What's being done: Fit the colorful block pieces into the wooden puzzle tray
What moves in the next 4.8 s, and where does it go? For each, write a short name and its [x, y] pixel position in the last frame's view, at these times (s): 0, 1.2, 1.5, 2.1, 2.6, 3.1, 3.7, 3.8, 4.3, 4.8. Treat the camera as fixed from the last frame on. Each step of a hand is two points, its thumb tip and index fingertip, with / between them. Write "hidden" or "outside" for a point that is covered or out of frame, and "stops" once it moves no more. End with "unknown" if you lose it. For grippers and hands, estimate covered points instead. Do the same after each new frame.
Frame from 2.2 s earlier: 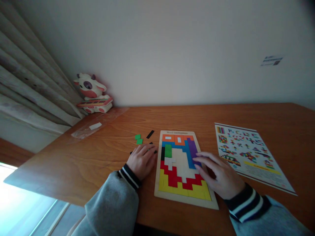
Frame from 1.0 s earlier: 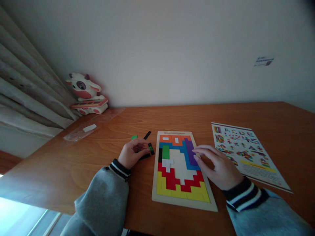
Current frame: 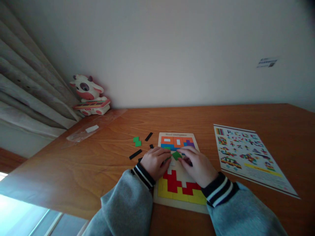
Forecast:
black bar piece: [140, 159] [140, 159] [140, 159] [140, 159] [147, 158] [144, 160] [177, 169] [182, 171] [190, 172] [185, 177]
left hand: [171, 160]/[174, 158] [166, 159]/[171, 156] [165, 159]/[170, 156] [143, 149]/[142, 141] [147, 153]/[148, 149] [148, 158]/[152, 154] [172, 171]/[174, 166] [176, 174]/[179, 169] [176, 172]/[184, 172] [174, 178]/[181, 177]
right hand: [182, 158]/[176, 153] [184, 167]/[171, 153] [189, 160]/[179, 150] [204, 158]/[199, 149] [202, 156]/[198, 148] [204, 157]/[200, 149] [186, 171]/[182, 166] [184, 173]/[180, 167] [196, 173]/[189, 170] [194, 174]/[184, 173]

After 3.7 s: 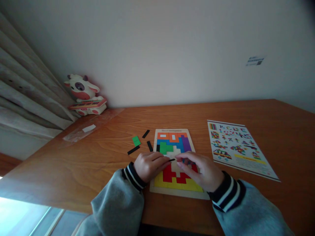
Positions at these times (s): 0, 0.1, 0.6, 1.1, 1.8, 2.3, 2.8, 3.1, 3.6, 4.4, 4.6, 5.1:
black bar piece: [171, 160] [176, 161] [183, 162] [179, 168] [180, 168] stops
black bar piece: [133, 150] [133, 150] [133, 150] [133, 150] [133, 150] [133, 150] [138, 150] [140, 149] [144, 149] [178, 159] [180, 165] [183, 166]
left hand: [168, 164]/[170, 160] [171, 166]/[174, 162] [172, 164]/[179, 164] [170, 171]/[176, 169] [175, 171]/[177, 170] [175, 170]/[176, 170] [149, 148]/[150, 145] [139, 152]/[142, 148] [147, 150]/[150, 148] [173, 164]/[173, 158] [179, 172]/[178, 163] [182, 182]/[181, 168]
right hand: [181, 163]/[177, 159] [179, 165]/[175, 160] [190, 165]/[184, 163] [188, 166]/[180, 166] [183, 176]/[181, 170] [184, 179]/[182, 165] [194, 156]/[191, 154] [197, 152]/[193, 149] [190, 152]/[186, 150] [187, 161]/[184, 157] [188, 165]/[184, 162] [196, 160]/[192, 159]

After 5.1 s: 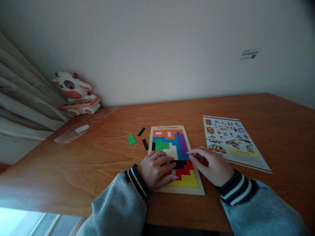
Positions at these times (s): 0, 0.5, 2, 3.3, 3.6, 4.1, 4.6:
black bar piece: [145, 144] [145, 144] [170, 153] [175, 152] stops
black bar piece: [141, 132] [141, 132] [141, 132] [143, 133] [145, 136] [167, 150] [171, 153]
left hand: [177, 179]/[177, 165] [173, 172]/[176, 159] [167, 161]/[173, 158] [141, 136]/[144, 133] [143, 138]/[144, 133] [167, 153]/[169, 153] [176, 165]/[176, 153]
right hand: [191, 156]/[188, 156] [190, 154]/[186, 154] [188, 153]/[184, 153] [179, 157]/[174, 154] [179, 156]/[175, 152] stops

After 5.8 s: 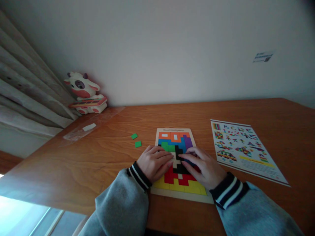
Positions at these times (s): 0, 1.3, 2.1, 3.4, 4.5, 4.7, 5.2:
white block pieces: hidden [168, 160] [167, 161] [170, 157] [195, 152] stops
left hand: [171, 163]/[175, 157] [167, 164]/[167, 158] [168, 163]/[166, 159] [169, 162]/[168, 154] [164, 155]/[158, 156] [163, 155]/[159, 155] [160, 154]/[163, 150]
right hand: [185, 162]/[180, 156] [174, 158]/[174, 158] [172, 158]/[172, 157] [174, 157]/[172, 160] [198, 154]/[197, 154] stops

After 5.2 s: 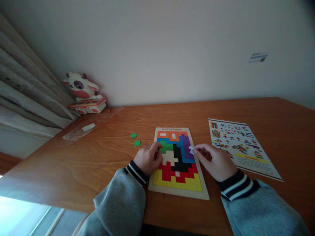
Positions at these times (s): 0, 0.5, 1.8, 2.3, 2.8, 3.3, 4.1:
white block pieces: [192, 150] [169, 152] [202, 154] hidden hidden hidden hidden
left hand: [159, 153]/[162, 149] [164, 150]/[161, 147] [165, 150]/[166, 148] [149, 143]/[152, 142] [158, 145]/[156, 144] [156, 147]/[159, 142] [162, 152]/[163, 145]
right hand: [194, 151]/[194, 151] [173, 152]/[169, 153] [203, 151]/[201, 153] [179, 148]/[180, 147] [170, 148]/[171, 145] [170, 149]/[170, 145] [169, 152]/[169, 147]

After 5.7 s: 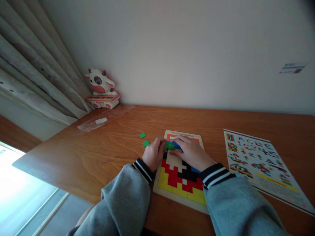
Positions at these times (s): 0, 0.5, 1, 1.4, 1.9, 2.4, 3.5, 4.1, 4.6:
green square piece: [171, 147] [163, 145] [172, 145] [169, 147] hidden hidden [165, 159] [168, 163] [168, 163]
green square piece: [168, 146] [163, 144] [169, 145] [167, 146] hidden hidden [164, 159] [167, 163] [167, 162]
red block piece: [166, 167] [166, 167] [166, 167] [166, 167] [166, 167] [172, 170] [172, 167] [174, 170] [174, 170]
left hand: [164, 144]/[166, 143] [161, 141]/[163, 140] [166, 143]/[169, 140] [174, 148]/[173, 142] [170, 154]/[174, 151] [166, 169]/[173, 165] [167, 167]/[172, 165] [169, 170]/[174, 169] [169, 170]/[174, 169]
right hand: [172, 151]/[172, 144] [173, 145]/[171, 147] [177, 140]/[176, 145] [174, 144]/[174, 148] [177, 158]/[177, 161] [176, 177]/[177, 168] [182, 175]/[179, 168] [187, 177]/[179, 170] [188, 175]/[178, 168]

